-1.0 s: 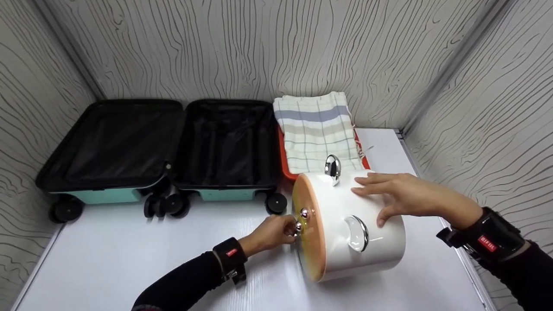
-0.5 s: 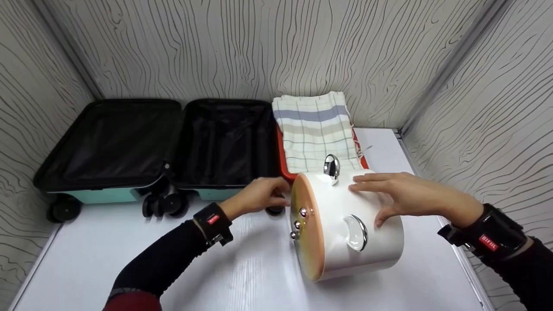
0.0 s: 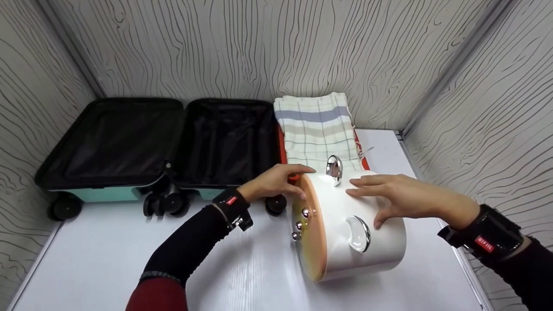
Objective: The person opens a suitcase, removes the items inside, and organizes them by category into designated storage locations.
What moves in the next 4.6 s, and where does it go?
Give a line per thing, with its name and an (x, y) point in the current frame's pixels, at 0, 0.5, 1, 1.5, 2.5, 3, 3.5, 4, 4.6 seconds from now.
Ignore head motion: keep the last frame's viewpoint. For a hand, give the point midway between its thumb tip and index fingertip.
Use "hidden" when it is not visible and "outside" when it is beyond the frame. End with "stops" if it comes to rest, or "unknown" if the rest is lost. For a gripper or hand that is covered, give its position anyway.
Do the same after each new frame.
white oval cosmetic organizer with colored drawers: (348, 226) (363, 226) (389, 224) (397, 221) (422, 198) (419, 196) (418, 195) (418, 184) hidden
left hand: (317, 191) (332, 193) (358, 195) (364, 197) (360, 202) (295, 187) (234, 188) (212, 198) unknown
right hand: (367, 218) (367, 180) (378, 173) (388, 176) (414, 172) (416, 167) (412, 166) (411, 157) unknown

